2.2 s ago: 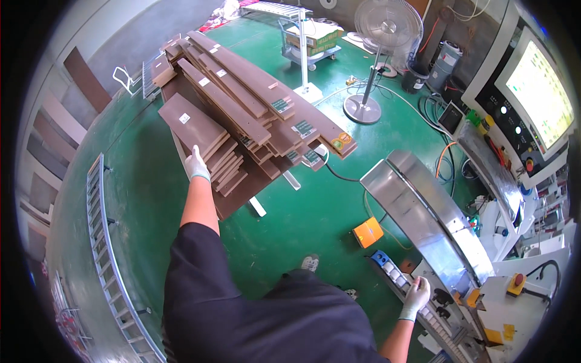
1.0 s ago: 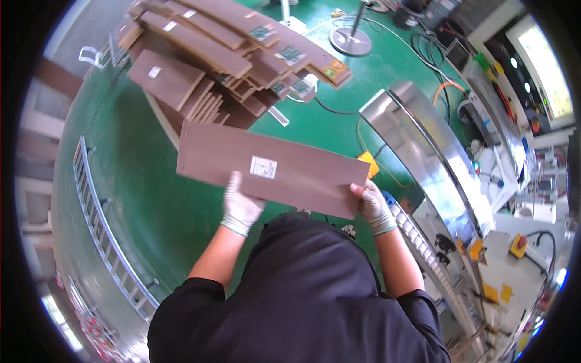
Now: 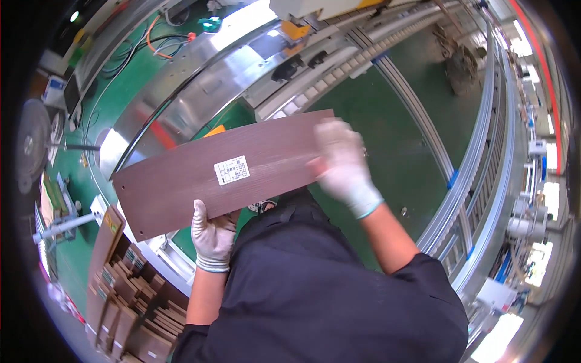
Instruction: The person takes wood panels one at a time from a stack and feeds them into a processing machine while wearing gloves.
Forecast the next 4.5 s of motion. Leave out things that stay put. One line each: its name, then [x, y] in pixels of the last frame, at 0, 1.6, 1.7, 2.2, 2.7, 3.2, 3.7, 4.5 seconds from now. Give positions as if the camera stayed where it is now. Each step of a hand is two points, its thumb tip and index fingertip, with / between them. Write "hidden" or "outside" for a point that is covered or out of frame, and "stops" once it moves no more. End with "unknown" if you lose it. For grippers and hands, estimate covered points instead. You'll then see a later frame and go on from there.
brown wood panel with white label: [227, 172] [304, 83] [312, 77] [356, 64] [383, 42] hidden hidden hidden
brown wood panel with white label: [151, 348] [151, 348] [151, 348] [151, 348] [151, 348] [151, 348] [152, 349] [162, 343]
left hand: [192, 201]/[210, 183] [267, 88]/[276, 93] [277, 83]/[288, 90] [321, 54]/[322, 63] [298, 117]/[293, 99] [195, 228]/[190, 230] [176, 342]/[183, 336] [185, 323]/[185, 319]
right hand: [314, 164]/[323, 131] [370, 136]/[348, 135] [378, 129]/[357, 128] [407, 108]/[391, 104] [365, 74]/[364, 64] [236, 167]/[225, 156] [216, 176]/[211, 165] [217, 171]/[214, 159]

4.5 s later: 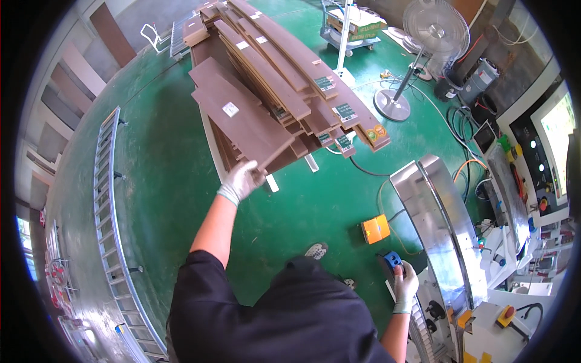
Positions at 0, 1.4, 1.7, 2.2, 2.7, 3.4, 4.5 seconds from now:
brown wood panel with white label: [241, 120] [417, 280] [425, 307] [440, 324] [440, 343] outside hidden
left hand: [251, 161]/[254, 163] [398, 215]/[397, 218] [425, 271]/[416, 271] [436, 300]/[427, 305] [437, 320]/[430, 323] [420, 327]/[421, 320] [246, 151]/[249, 158]
right hand: [397, 267]/[403, 263] [389, 340]/[390, 332] [367, 355]/[366, 345] [374, 358]/[372, 347] outside outside [408, 287]/[409, 288]

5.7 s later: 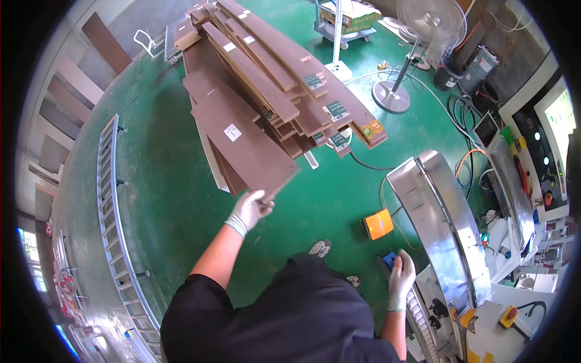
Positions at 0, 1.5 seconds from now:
brown wood panel with white label: [241, 142] [424, 311]
left hand: [260, 190]/[265, 190] [426, 277]/[420, 270]
right hand: [398, 258]/[401, 253] [364, 360]/[366, 348]

